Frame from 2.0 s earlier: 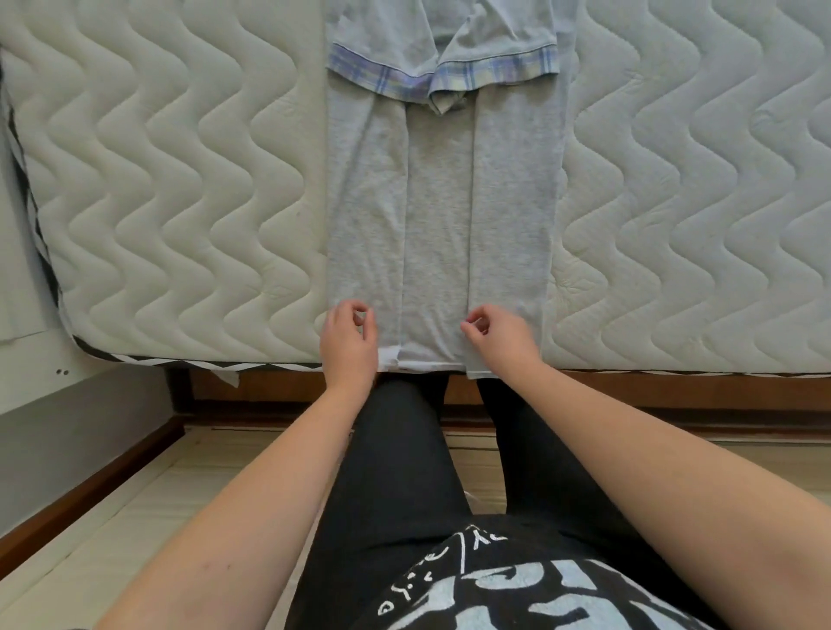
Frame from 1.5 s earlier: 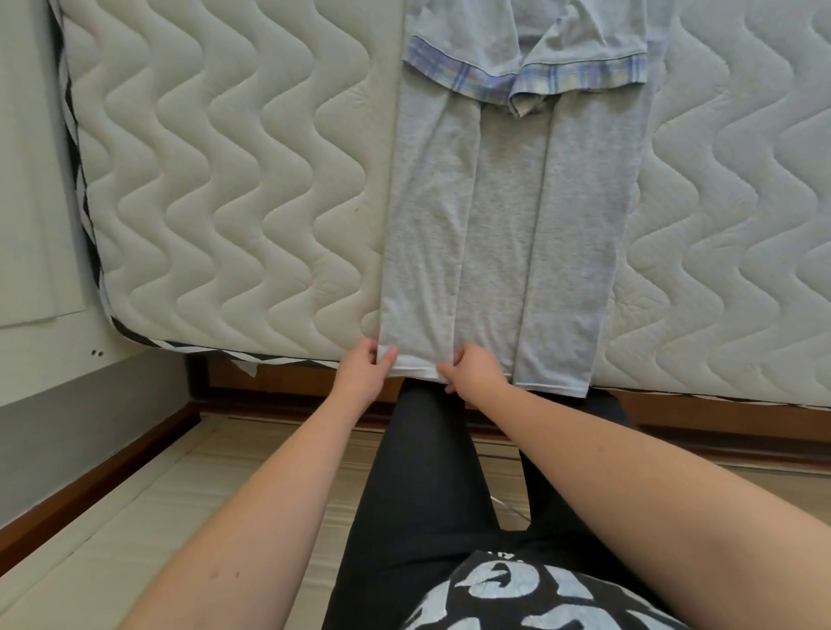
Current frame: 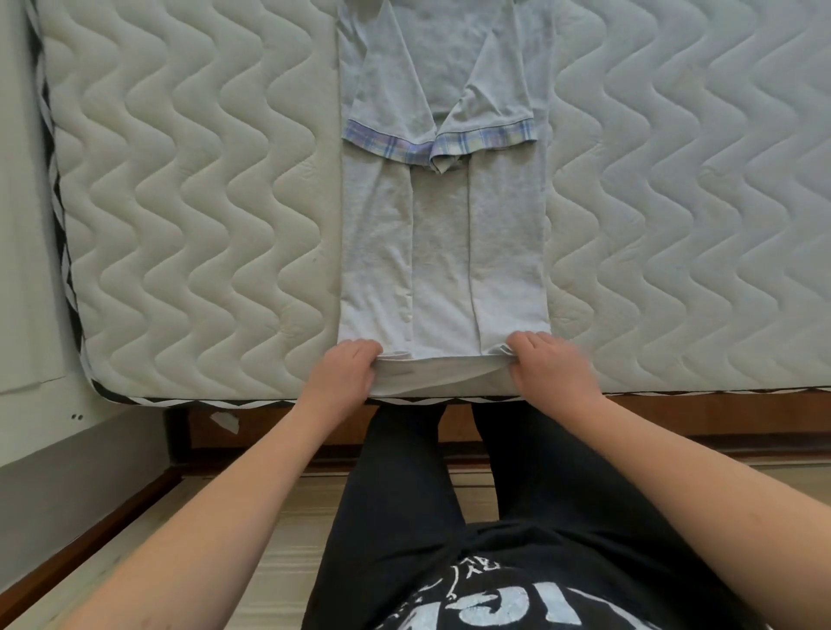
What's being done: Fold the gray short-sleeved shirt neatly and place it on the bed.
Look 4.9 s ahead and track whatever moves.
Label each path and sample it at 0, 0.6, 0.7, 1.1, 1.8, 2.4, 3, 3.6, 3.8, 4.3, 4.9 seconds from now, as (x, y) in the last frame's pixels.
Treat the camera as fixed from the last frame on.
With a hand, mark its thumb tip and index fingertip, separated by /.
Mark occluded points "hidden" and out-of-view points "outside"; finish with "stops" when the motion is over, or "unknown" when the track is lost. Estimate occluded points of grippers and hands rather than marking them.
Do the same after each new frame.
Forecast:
gray short-sleeved shirt with plaid collar: (443, 182) (453, 192) (458, 205) (468, 317) (455, 194) (450, 183) (454, 195) (453, 195) (454, 166) outside (442, 116)
left hand: (364, 367)/(371, 357) (323, 388)/(354, 369) (324, 397)/(357, 387) (348, 509)/(369, 499) (325, 160)/(352, 145) (356, 69)/(362, 69) (370, 60)/(373, 59) (393, 84)/(386, 75) (389, 50)/(387, 35) outside (380, 238)/(385, 198)
right hand: (526, 364)/(521, 357) (585, 373)/(563, 368) (600, 394)/(578, 385) (622, 512)/(593, 490) (577, 162)/(577, 137) (520, 44)/(520, 38) (509, 52)/(516, 41) (501, 74)/(514, 64) (519, 35)/(542, 26) outside (513, 224)/(500, 200)

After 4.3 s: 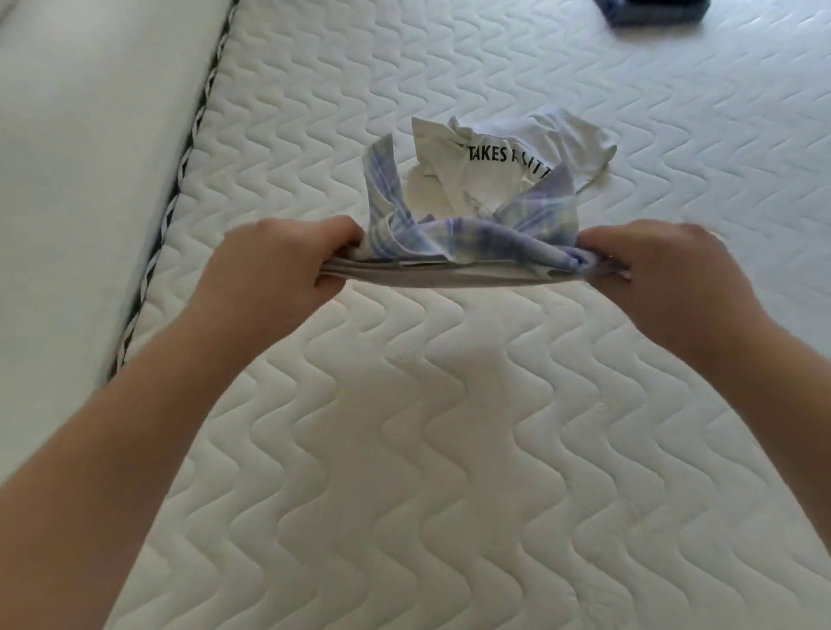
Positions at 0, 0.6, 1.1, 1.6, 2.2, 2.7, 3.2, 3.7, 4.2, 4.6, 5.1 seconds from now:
gray short-sleeved shirt with plaid collar: (467, 253) (452, 372) stops
left hand: (340, 268)/(344, 256) (388, 487)/(396, 444) (421, 456)/(426, 433) (430, 469)/(433, 434) (452, 383)/(444, 382) (448, 383)/(441, 381) (440, 480)/(427, 448) (406, 427)/(413, 431) (404, 459)/(397, 456) (393, 449)/(390, 448) (401, 450)/(402, 446)
right hand: (589, 267)/(587, 264) (524, 483)/(509, 454) (486, 435)/(497, 427) (520, 412)/(516, 414) (477, 460)/(475, 441) (486, 464)/(474, 449) (488, 431)/(495, 457) (446, 453)/(441, 409) (426, 393)/(437, 397) (465, 394)/(470, 390) (495, 470)/(515, 464)

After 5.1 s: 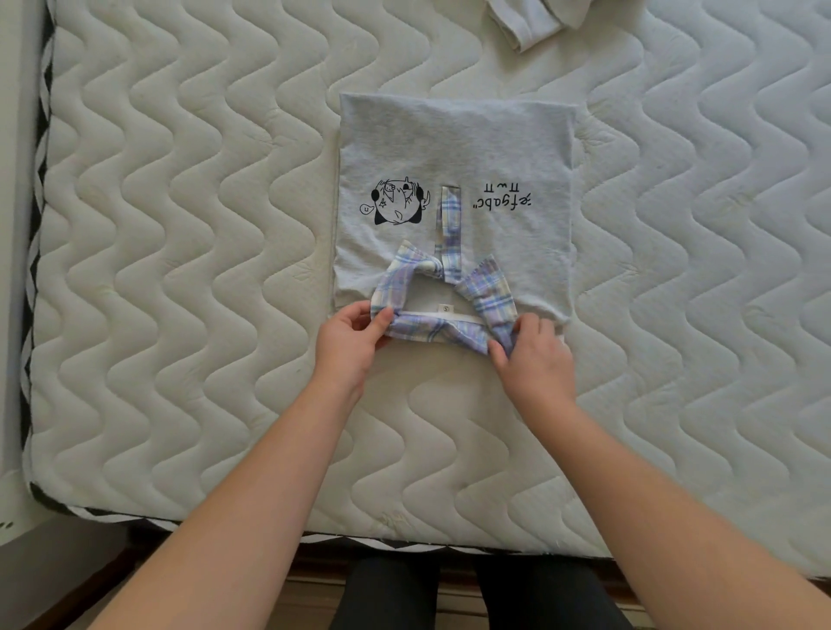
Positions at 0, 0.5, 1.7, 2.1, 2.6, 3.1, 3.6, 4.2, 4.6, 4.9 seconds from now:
left hand: (389, 314)/(390, 309) (381, 304)/(379, 265) (372, 301)/(354, 313) (385, 316)/(378, 305) (383, 339)/(360, 309) (410, 299)/(414, 301) (431, 322)/(432, 283) (373, 304)/(364, 329) (390, 340)/(364, 326) (384, 341)/(363, 326)
right hand: (496, 340)/(520, 334) (546, 294)/(546, 298) (486, 338)/(502, 330) (512, 338)/(517, 321) (518, 350)/(530, 325) (507, 316)/(497, 307) (473, 325)/(473, 305) (521, 319)/(530, 346) (502, 351)/(519, 350) (514, 349)/(526, 351)

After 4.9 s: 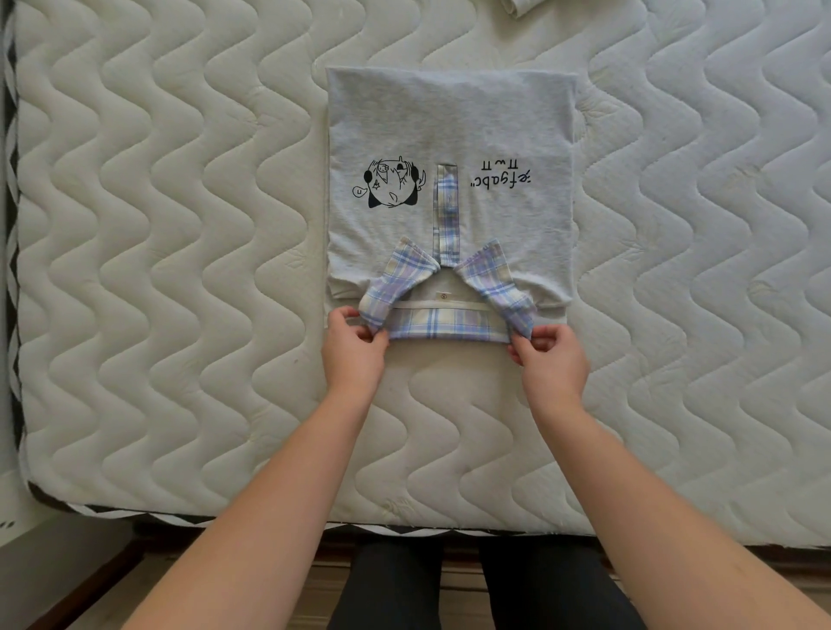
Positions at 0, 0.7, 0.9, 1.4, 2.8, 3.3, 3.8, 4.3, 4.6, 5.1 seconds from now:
gray short-sleeved shirt with plaid collar: (451, 201) (449, 203) (450, 203) (451, 204) (449, 202) (449, 202) (452, 213) (495, 255) (582, 305) (666, 319)
left hand: (383, 328)/(360, 314) (340, 260)/(341, 291) (353, 273)/(355, 288) (348, 276)/(346, 297) (340, 280)/(336, 291) (335, 268)/(316, 277) (360, 293)/(357, 295) (449, 369)/(441, 373) (607, 424)/(596, 425) (719, 462)/(687, 486)
right hand: (515, 332)/(528, 334) (519, 316)/(524, 328) (517, 321)/(521, 330) (542, 311)/(541, 332) (562, 294)/(562, 311) (540, 272)/(562, 289) (551, 289)/(563, 301) (633, 296)/(636, 304) (738, 286)/(742, 287) (824, 301)/outside

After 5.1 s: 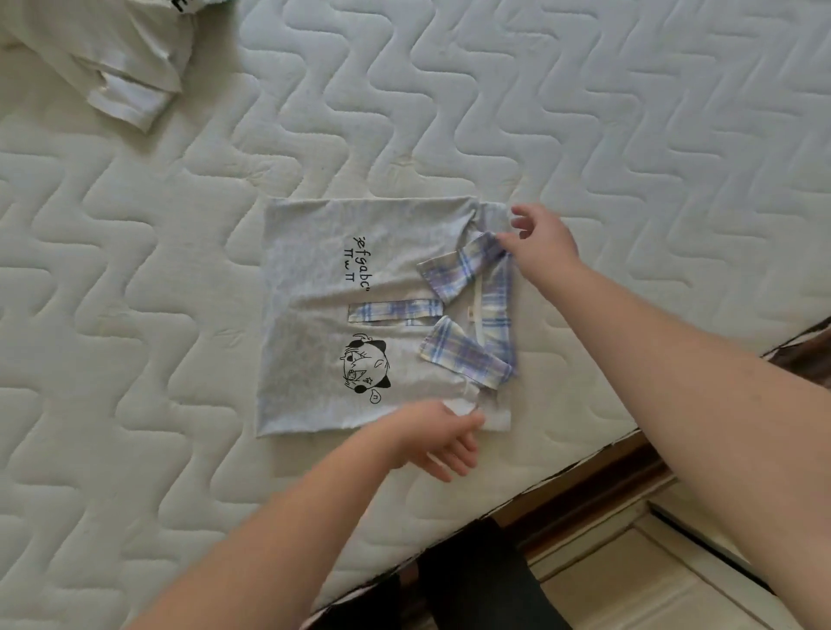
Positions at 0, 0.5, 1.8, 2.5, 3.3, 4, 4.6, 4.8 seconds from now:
gray short-sleeved shirt with plaid collar: (387, 314) (394, 322) (427, 327) outside hidden hidden hidden hidden
left hand: (483, 414)/(475, 449) (440, 277)/(447, 266) (357, 280)/(360, 285) outside unknown
right hand: (499, 236)/(512, 214) (479, 397)/(464, 432) (521, 352)/(499, 343) outside/(435, 593) unknown

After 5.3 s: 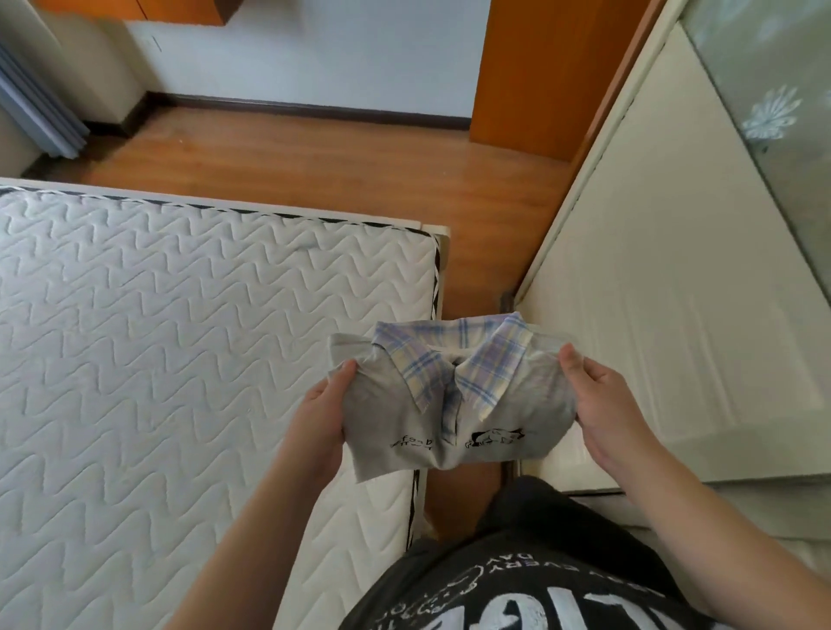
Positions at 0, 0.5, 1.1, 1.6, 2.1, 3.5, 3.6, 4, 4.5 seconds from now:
gray short-sleeved shirt with plaid collar: (451, 396) (443, 262) (428, 156) (432, 116) (428, 94) (349, 7) (328, 7) outside outside
left hand: (354, 363)/(371, 370) (371, 242)/(386, 251) (377, 149)/(388, 154) (385, 112)/(398, 115) (399, 89)/(396, 101) (319, 0)/(323, 15) (297, 7)/(303, 16) outside/(227, 8) outside
right hand: (559, 345)/(533, 355) (517, 206)/(520, 248) (473, 102)/(474, 146) (466, 93)/(464, 102) (455, 71)/(457, 80) outside outside outside outside

